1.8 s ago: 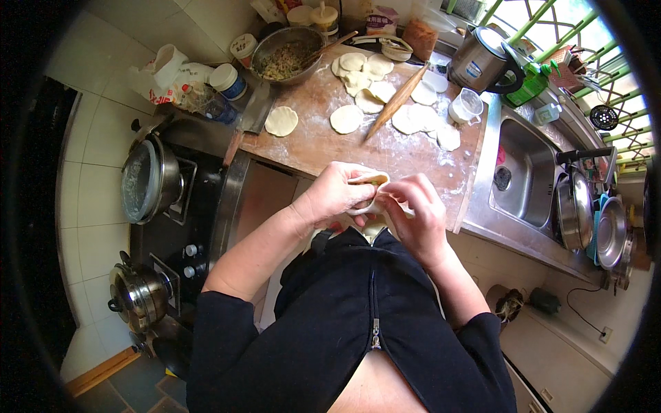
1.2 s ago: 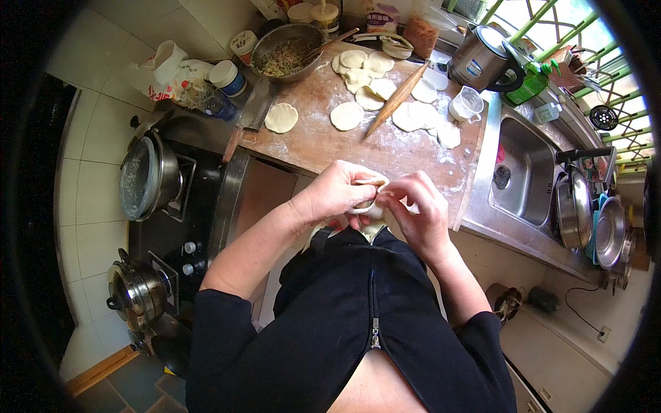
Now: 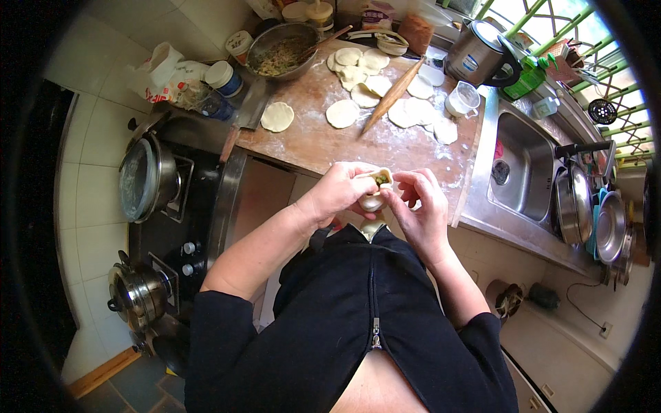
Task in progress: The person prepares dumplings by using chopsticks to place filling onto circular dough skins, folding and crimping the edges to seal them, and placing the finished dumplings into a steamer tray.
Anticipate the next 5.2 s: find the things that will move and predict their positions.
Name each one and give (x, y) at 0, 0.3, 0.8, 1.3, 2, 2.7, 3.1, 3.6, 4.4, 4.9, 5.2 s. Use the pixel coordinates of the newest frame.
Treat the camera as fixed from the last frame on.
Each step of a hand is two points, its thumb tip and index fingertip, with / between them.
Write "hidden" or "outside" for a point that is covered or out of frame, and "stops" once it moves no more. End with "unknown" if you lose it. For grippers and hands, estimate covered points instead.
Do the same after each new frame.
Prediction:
round dough skin dumpling: (374, 190) (372, 193) (374, 194) (371, 189) (369, 189) (355, 194) (355, 199) (351, 192) (387, 222) (503, 288) (543, 318)
left hand: (376, 181)/(389, 179) (383, 177)/(390, 183) (378, 187)/(391, 181) (375, 174)/(384, 175) (373, 183)/(379, 180) (344, 161)/(369, 174) (353, 168)/(372, 186) (328, 153)/(372, 176) (396, 185)/(405, 222) (511, 259)/(507, 290) (556, 295)/(545, 318)
right hand: (387, 194)/(398, 177) (386, 197)/(392, 190) (384, 196)/(390, 181) (387, 200)/(386, 190) (379, 198)/(379, 192) (370, 194)/(375, 181) (376, 199)/(374, 190) (372, 202)/(377, 191) (401, 234)/(404, 224) (508, 300)/(517, 296) (544, 329)/(552, 325)

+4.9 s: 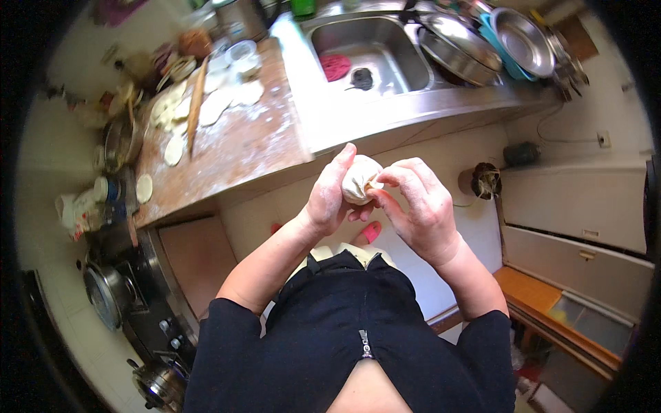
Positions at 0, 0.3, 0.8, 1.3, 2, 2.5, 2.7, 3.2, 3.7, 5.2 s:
round dough skin dumpling: (362, 181) (487, 171) (537, 121) (562, 82) (563, 62) (549, 56) (549, 56) hidden hidden hidden
round dough skin dumpling: (174, 151) (174, 151) (174, 151) (174, 151) (174, 151) (174, 151) (174, 151) (174, 151) (174, 151) (168, 171)
left hand: (345, 145)/(380, 178) (482, 134)/(494, 170) (532, 101)/(548, 120) (555, 60)/(557, 68) (564, 48)/(561, 50) (560, 46)/(557, 45) (560, 46)/(557, 45) (548, 48)/(542, 44) (460, 121)/(452, 108) (147, 171)/(156, 160)
right hand: (382, 190)/(383, 176) (501, 183)/(505, 171) (560, 123)/(563, 112) (569, 80)/(559, 71) (561, 62)/(558, 56) (550, 61)/(547, 51) (549, 61)/(546, 51) (575, 41)/(571, 36) (479, 89)/(469, 85) (160, 163)/(166, 162)

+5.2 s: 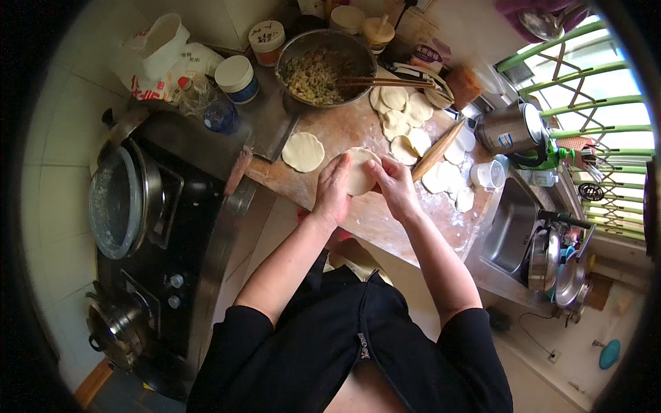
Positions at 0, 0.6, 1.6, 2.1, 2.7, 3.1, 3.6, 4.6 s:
round dough skin dumpling: (357, 171) (371, 135) (266, 75) (265, 55) (262, 49) (270, 49) (273, 44) (275, 37)
pair of wooden chopsticks: (382, 82) (382, 82) (388, 69) (380, 67) (364, 92) (365, 93) (392, 69) (393, 95)
left hand: (347, 153)/(362, 150) (332, 142)/(344, 134) (265, 103)/(274, 100) (268, 94)/(279, 93) (267, 96)/(278, 95) (268, 97)/(279, 95) (270, 95)/(280, 93) (265, 73)/(274, 73)
right hand: (367, 163)/(361, 159) (356, 154)/(345, 158) (372, 60)/(366, 62) (362, 56)/(362, 57) (350, 82)/(347, 87) (362, 81)/(358, 86) (383, 60)/(378, 60) (409, 83)/(395, 86)

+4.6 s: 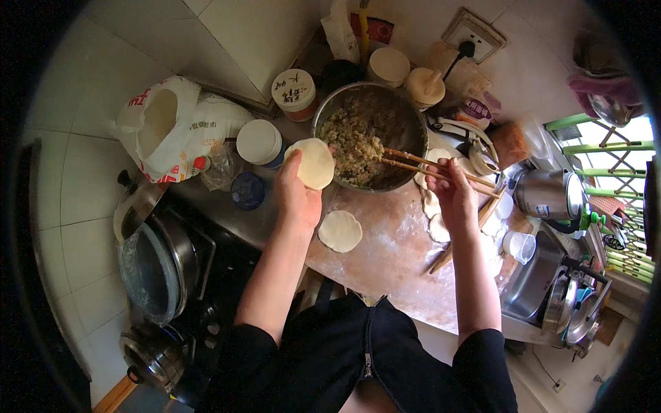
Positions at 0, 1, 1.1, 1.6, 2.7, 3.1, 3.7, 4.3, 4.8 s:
round dough skin dumpling: (310, 163) (335, 148) (335, 149) (362, 178) (405, 298) (440, 359) (450, 384) (446, 384) (453, 375)
pair of wooden chopsticks: (438, 171) (458, 176) (458, 177) (440, 179) (410, 199) stops
left hand: (297, 149)/(307, 142) (313, 135)/(336, 126) (314, 135)/(337, 126) (333, 156)/(363, 150) (416, 301)/(421, 280) (449, 355)/(451, 343) (460, 378)/(461, 370) (454, 378)/(457, 370) (461, 371)/(467, 363)
right hand: (457, 161)/(441, 161) (464, 162)/(453, 160) (471, 163)/(457, 164) (481, 161)/(461, 169) (418, 307)/(432, 296) (452, 359)/(458, 364) (460, 383)/(468, 384) (457, 385)/(464, 385) (461, 376)/(465, 374)

